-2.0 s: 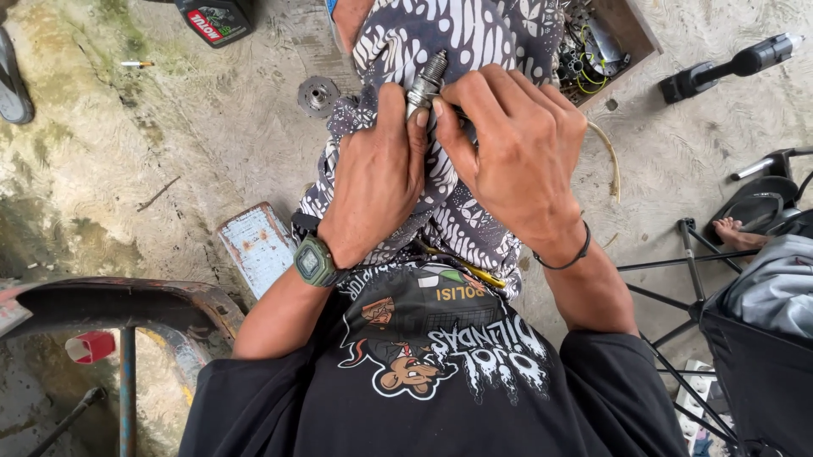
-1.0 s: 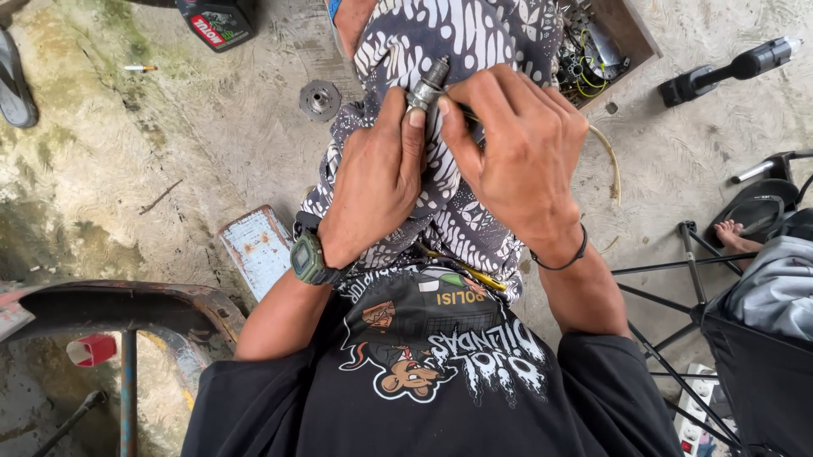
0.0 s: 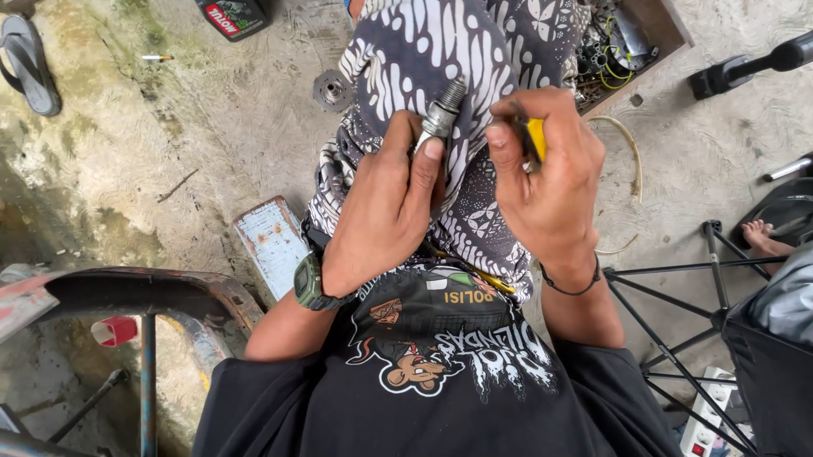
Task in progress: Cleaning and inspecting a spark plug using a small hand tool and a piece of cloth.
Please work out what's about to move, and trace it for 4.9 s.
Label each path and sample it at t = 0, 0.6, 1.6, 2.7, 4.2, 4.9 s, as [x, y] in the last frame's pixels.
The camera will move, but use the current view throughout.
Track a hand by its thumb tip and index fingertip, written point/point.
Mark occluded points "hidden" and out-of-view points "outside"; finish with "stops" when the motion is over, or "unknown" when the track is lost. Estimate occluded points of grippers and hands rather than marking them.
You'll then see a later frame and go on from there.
yellow utility knife: [533, 136] [486, 147] [470, 141] stops
left hand: [434, 140]/[424, 159] [422, 138]/[425, 160] [435, 139]/[428, 135] stops
right hand: [498, 128]/[505, 115] [457, 135]/[474, 129] [449, 125]/[460, 132] stops

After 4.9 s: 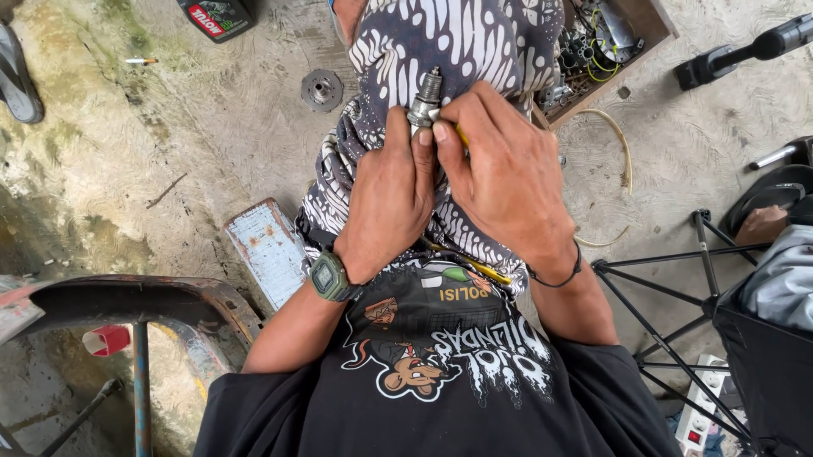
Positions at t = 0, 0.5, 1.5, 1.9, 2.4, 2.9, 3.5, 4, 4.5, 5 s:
metal spark plug: [426, 104] [426, 104] [424, 100] [421, 93] [422, 99] [428, 97] [442, 116] [436, 108] [431, 107] [438, 103]
yellow utility knife: [461, 133] [461, 133] [457, 128] [452, 124] [453, 126] [463, 120] [496, 134] [488, 149] [478, 146] [483, 140]
left hand: [431, 134]/[421, 137] [431, 133]/[421, 137] [422, 125]/[424, 136] [415, 120]/[421, 141] [415, 121]/[426, 136] [422, 126]/[424, 138] [437, 142]/[433, 146] [435, 134]/[428, 137] [431, 135]/[428, 127] [435, 133]/[432, 122]
right hand: [442, 119]/[453, 128] [441, 117]/[452, 128] [439, 114]/[450, 125] [435, 117]/[448, 127] [437, 115]/[449, 126] [447, 111]/[452, 122] [473, 117]/[459, 102] [468, 142]/[462, 114] [454, 127]/[448, 116] [460, 118]/[453, 120]

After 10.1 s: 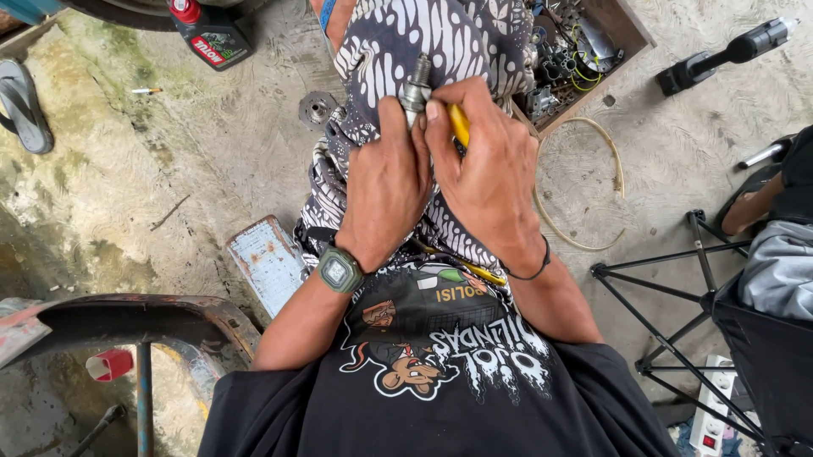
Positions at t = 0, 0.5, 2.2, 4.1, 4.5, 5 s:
metal spark plug: [414, 91] [418, 97] outside outside stops
yellow utility knife: [457, 124] [461, 126] outside hidden hidden hidden
left hand: [424, 124]/[408, 127] [426, 125]/[411, 125] outside outside/[360, 9] stops
right hand: [435, 106]/[441, 108] [437, 107]/[444, 109] outside outside outside unknown

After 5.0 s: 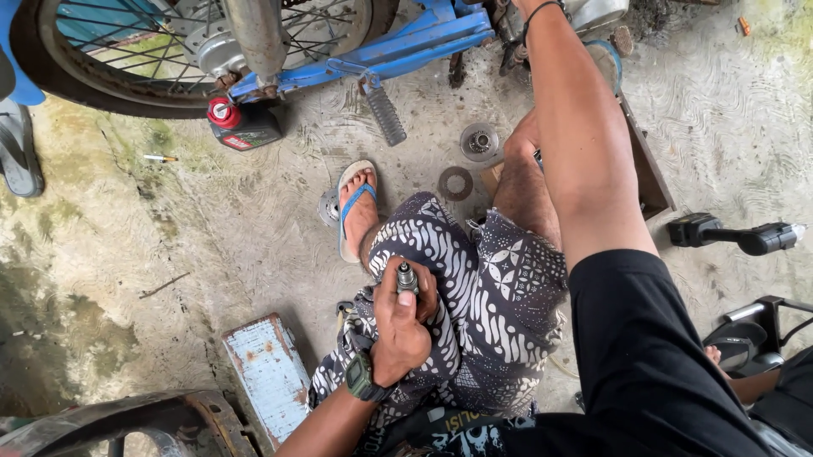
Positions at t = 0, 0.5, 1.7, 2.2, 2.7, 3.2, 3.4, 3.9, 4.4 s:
metal spark plug: [406, 279] [412, 267] [549, 293] [566, 264] [564, 246] [557, 238] [558, 242] [554, 239] [550, 237]
yellow utility knife: hidden hidden [608, 334] [627, 321] [619, 296] [612, 285] [615, 291] [611, 290] [609, 287]
left hand: [400, 289]/[428, 290] [413, 280]/[436, 271] [543, 324]/[548, 313] [559, 292]/[583, 222] [570, 274]/[564, 229] [559, 263]/[560, 229] [560, 268]/[556, 225] [559, 264]/[554, 231] [551, 261]/[549, 227]

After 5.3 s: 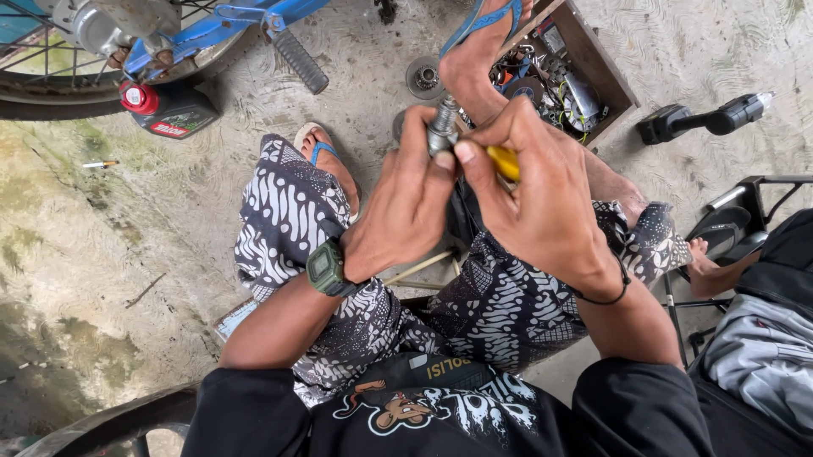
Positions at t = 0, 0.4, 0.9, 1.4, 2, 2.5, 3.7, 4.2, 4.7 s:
yellow utility knife: [503, 161] [503, 155] [490, 147] [479, 159] [482, 164] [483, 164] [483, 164] [480, 154] [483, 163]
left hand: [445, 151]/[444, 118] [435, 144]/[445, 137] [445, 144]/[453, 128] stops
right hand: [462, 148]/[479, 151] [468, 149]/[481, 138] [463, 140]/[462, 127] [460, 140]/[456, 139] [455, 139]/[456, 139] [462, 137]/[457, 139] [459, 142]/[460, 147] stops

